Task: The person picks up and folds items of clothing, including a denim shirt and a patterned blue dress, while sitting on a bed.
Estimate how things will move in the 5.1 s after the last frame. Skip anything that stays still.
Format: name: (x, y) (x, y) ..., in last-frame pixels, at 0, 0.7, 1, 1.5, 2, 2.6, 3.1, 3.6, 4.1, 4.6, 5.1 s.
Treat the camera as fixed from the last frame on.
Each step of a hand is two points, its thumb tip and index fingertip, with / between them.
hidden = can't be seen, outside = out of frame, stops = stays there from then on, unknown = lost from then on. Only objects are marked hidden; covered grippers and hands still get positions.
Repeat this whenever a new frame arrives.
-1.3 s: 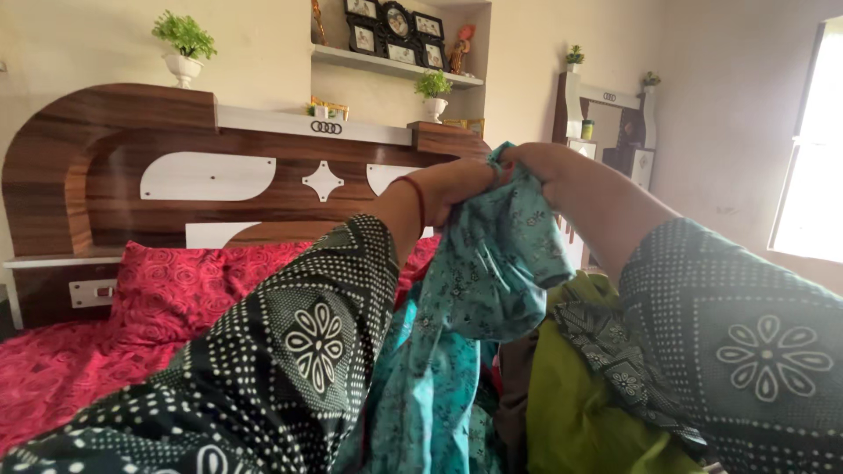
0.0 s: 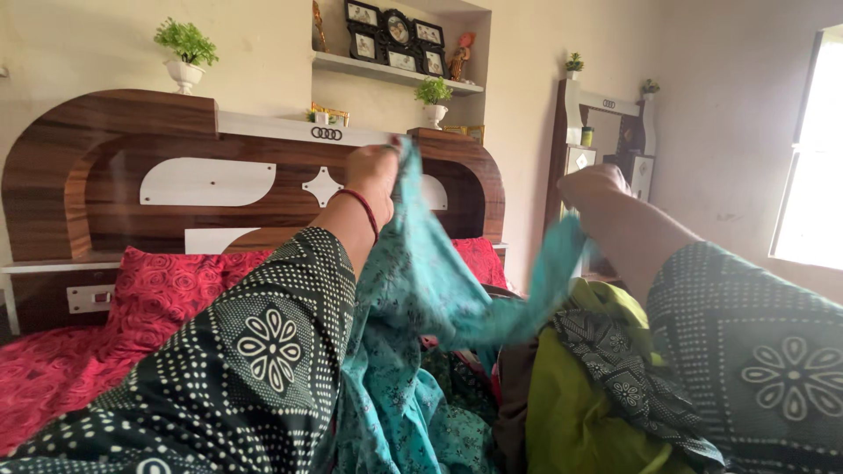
teal floral dress: (415, 316) (467, 353) (480, 355) (494, 345) (485, 362) (483, 364) (506, 375) (494, 419) (495, 422) (485, 414) (494, 408)
left hand: (401, 143)/(405, 147) (422, 186)/(428, 195) (417, 289)/(408, 290) (364, 341)/(358, 335) (363, 198)/(357, 208) (461, 179)/(434, 178) (463, 145)/(435, 158) (492, 152)/(486, 155) (482, 181)/(477, 172) (461, 149)/(465, 155) (472, 122)/(483, 136)
right hand: (569, 164)/(566, 169) (501, 170)/(506, 179) (526, 149)/(528, 153) (569, 119)/(569, 124) (598, 133)/(594, 136) (477, 195)/(482, 204) (567, 237)/(559, 231) (512, 158)/(495, 171) (489, 161)/(483, 167) (512, 120)/(507, 126) (512, 105)/(512, 119)

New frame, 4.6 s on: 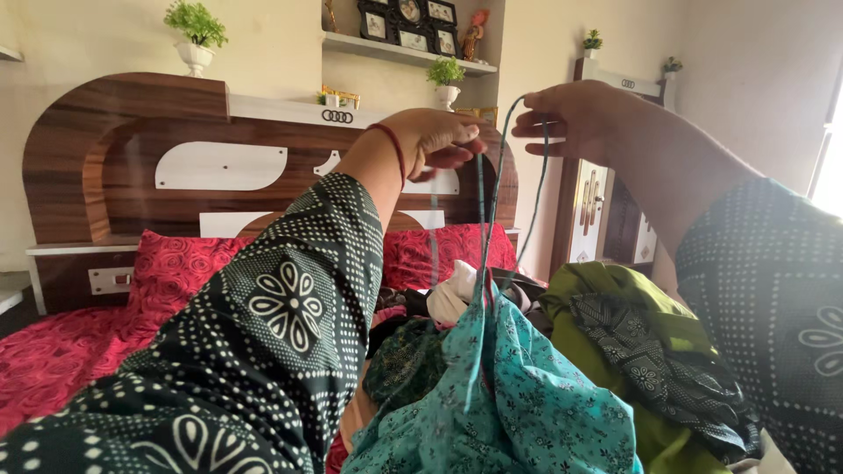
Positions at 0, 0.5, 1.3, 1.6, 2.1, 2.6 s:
left hand: (477, 132)/(481, 138) (488, 104)/(499, 118) (496, 155)/(503, 158) (513, 183)/(520, 158) (499, 174)/(526, 143) (485, 181)/(492, 148)
right hand: (530, 100)/(525, 107) (530, 84)/(530, 99) (503, 144)/(496, 139) (510, 150)/(506, 150) (512, 151)/(495, 143) (495, 159)/(491, 150)

